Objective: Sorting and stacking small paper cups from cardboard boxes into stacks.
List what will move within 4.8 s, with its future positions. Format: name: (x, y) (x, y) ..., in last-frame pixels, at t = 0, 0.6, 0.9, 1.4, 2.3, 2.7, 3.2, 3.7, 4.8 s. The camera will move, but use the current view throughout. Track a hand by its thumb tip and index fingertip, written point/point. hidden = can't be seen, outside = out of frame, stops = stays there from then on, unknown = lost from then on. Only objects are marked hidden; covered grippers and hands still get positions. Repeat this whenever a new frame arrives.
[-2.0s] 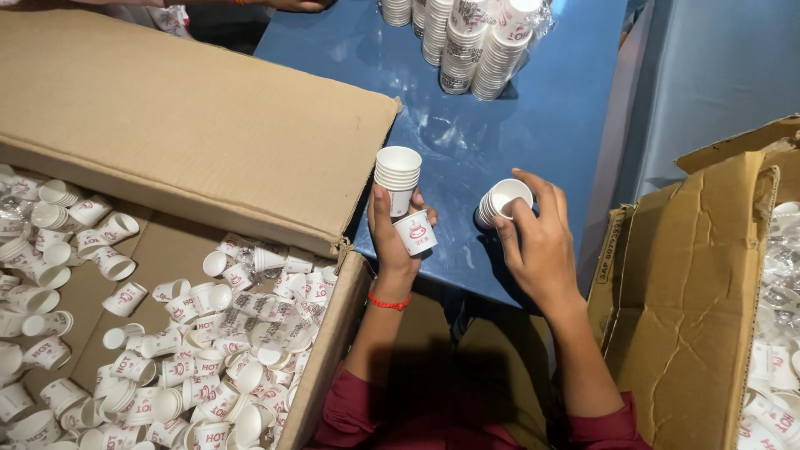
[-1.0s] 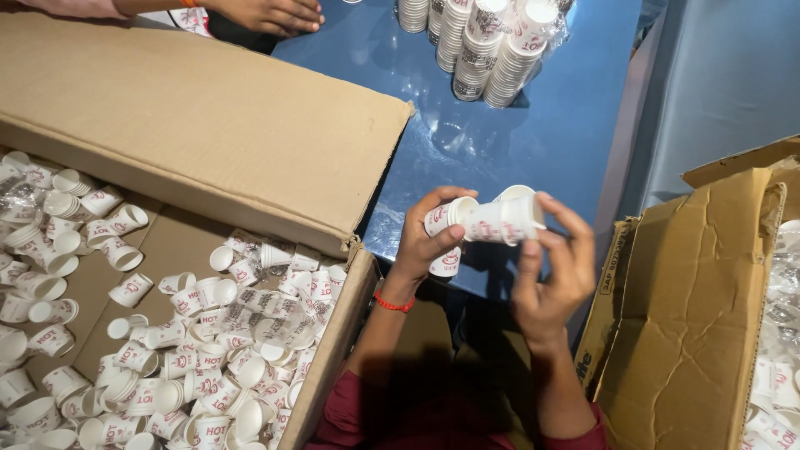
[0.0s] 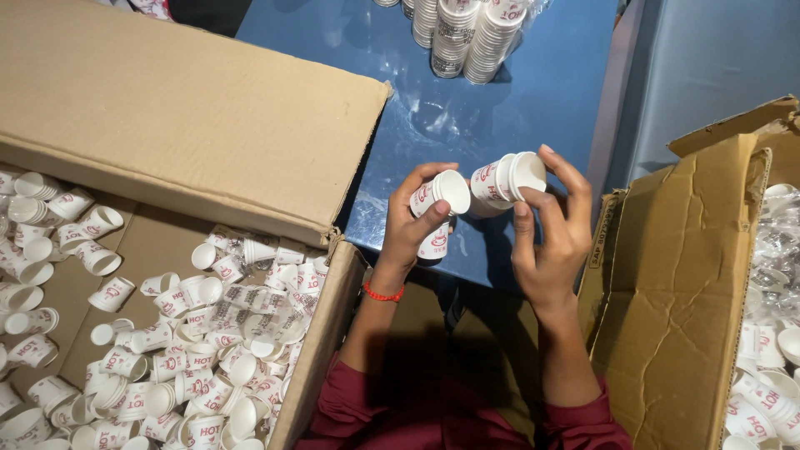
small stack of nested paper cups: (440, 196) (453, 206) (440, 216) (432, 207) (445, 219) (448, 222) (427, 201) (434, 215) hidden
paper cup with red teacup print: (432, 243) (434, 253) (428, 259) (427, 248) (431, 258) (433, 259) (426, 240) (425, 253) (424, 232)
left hand: (449, 203)/(454, 168) (447, 226)/(456, 175) (447, 234)/(451, 192) (444, 216)/(447, 182) (454, 224)/(466, 198) (453, 227)/(466, 198) (437, 195)/(449, 176) (435, 209)/(461, 190) (429, 180)/(444, 178)
right hand: (518, 195)/(519, 188) (460, 224)/(472, 217) (449, 235)/(454, 233) (518, 200)/(524, 195) (451, 240)/(458, 228) (463, 241)/(467, 230) (503, 207)/(495, 190) (439, 239)/(443, 228) (502, 197)/(500, 187)

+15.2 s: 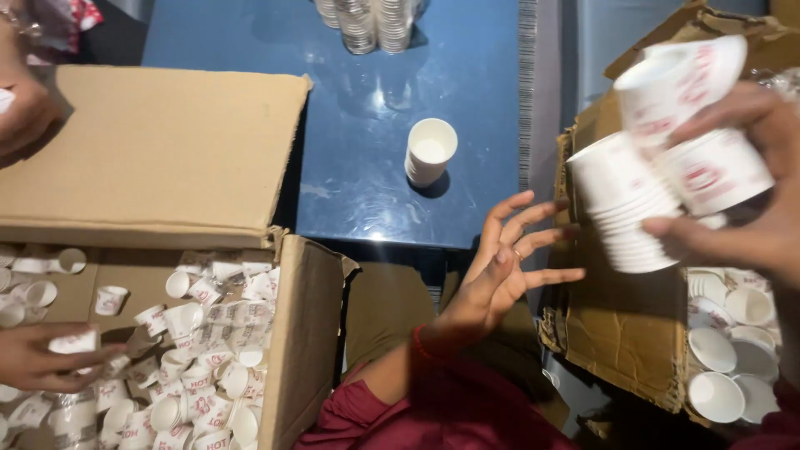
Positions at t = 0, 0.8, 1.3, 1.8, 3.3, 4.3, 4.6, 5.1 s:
tall stack of white paper cups: (429, 153) (429, 153) (429, 153) (429, 153) (437, 170) (439, 161) (463, 145) (439, 163)
short stack of HOT paper cups: (625, 202) (317, 102) (343, 83) (334, 75) (329, 97) stops
white paper cup with red print: (715, 171) (350, 99) (374, 109) (369, 125) (369, 125) (452, 148) hidden hidden
white paper cup with red print: (685, 82) (341, 22) (374, 67) (391, 82) hidden hidden hidden hidden
left hand: (510, 249)/(535, 204) (310, 124)/(283, 96) (351, 82)/(324, 58) (342, 92)/(324, 71) (462, 193)/(431, 147) (464, 195)/(433, 146) (466, 183)/(435, 137) (400, 150)/(417, 131)
right hand: (643, 218)/(653, 148) (331, 131)/(339, 73) (382, 91)/(360, 71) (407, 81)/(385, 31) (399, 128)/(383, 109) (449, 171)/(466, 161) (508, 121)/(499, 121) (475, 216)/(467, 196)

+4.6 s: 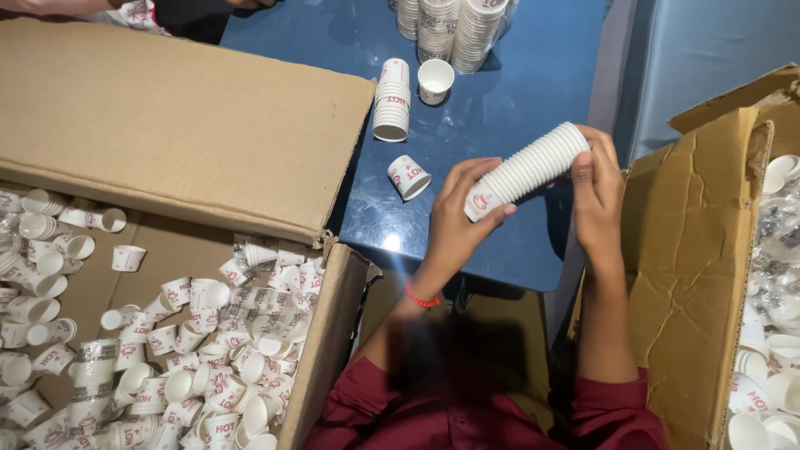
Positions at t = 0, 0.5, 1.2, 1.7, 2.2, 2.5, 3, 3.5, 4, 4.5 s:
tall stack of white paper cups: (526, 171) (500, 181) (508, 181) (500, 175) (503, 180) (524, 172) (492, 191) (465, 151) (464, 194) (465, 188)
white paper cup with red print: (435, 81) (435, 81) (435, 81) (495, 67) (518, 159) hidden hidden hidden hidden hidden
white paper cup with red print: (408, 177) (408, 177) (408, 177) (408, 177) (408, 177) (408, 177) (408, 177) (408, 177) (509, 204) (505, 225)
left hand: (514, 206)/(492, 155) (453, 162)/(469, 144) (523, 210)/(501, 161) (512, 207)/(490, 159) (513, 207)/(491, 154) (507, 195)/(475, 151) (456, 164)/(468, 140) (464, 171)/(495, 160) (436, 160)/(472, 143) (414, 166)/(461, 147)
right hand: (575, 153)/(560, 149) (518, 241)/(511, 219) (550, 149)/(557, 103) (507, 100)/(494, 89) (533, 186)/(511, 159) (580, 155)/(574, 139) (511, 222)/(542, 200) (438, 229)/(424, 205) (514, 221)/(499, 188) (491, 245)/(494, 234)

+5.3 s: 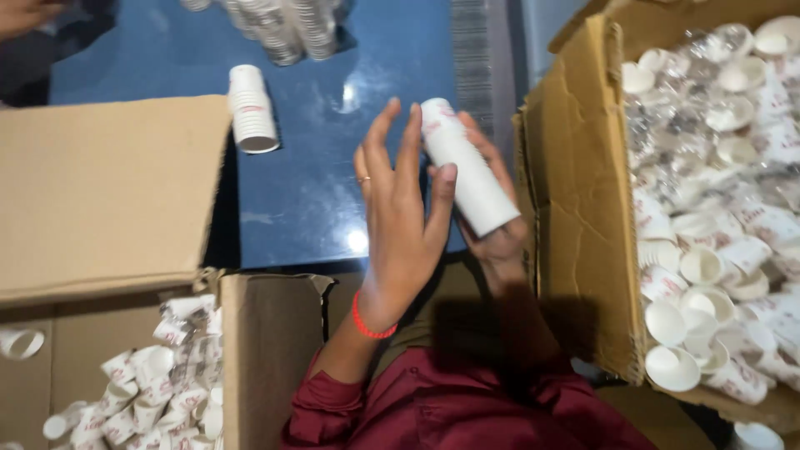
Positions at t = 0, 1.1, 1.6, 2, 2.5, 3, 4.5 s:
tall stack of white paper cups: (469, 169) (436, 157) (462, 156) (461, 160) (460, 160) (457, 165) (436, 272)
clear plastic sleeve: hidden (739, 96) (363, 97) (363, 97) (297, 110) (325, 150) (335, 135)
left hand: (465, 172)/(443, 123) (684, 115)/(736, 66) (319, 116)/(311, 74) (380, 141)/(365, 107) (399, 129)/(376, 99) (363, 144)/(359, 128) (364, 206)/(375, 170)
right hand: (492, 203)/(463, 132) (458, 164)/(430, 118) (487, 168)/(462, 124) (488, 171)/(465, 127) (489, 176)/(464, 128) (502, 183)/(462, 134) (444, 251)/(434, 226)

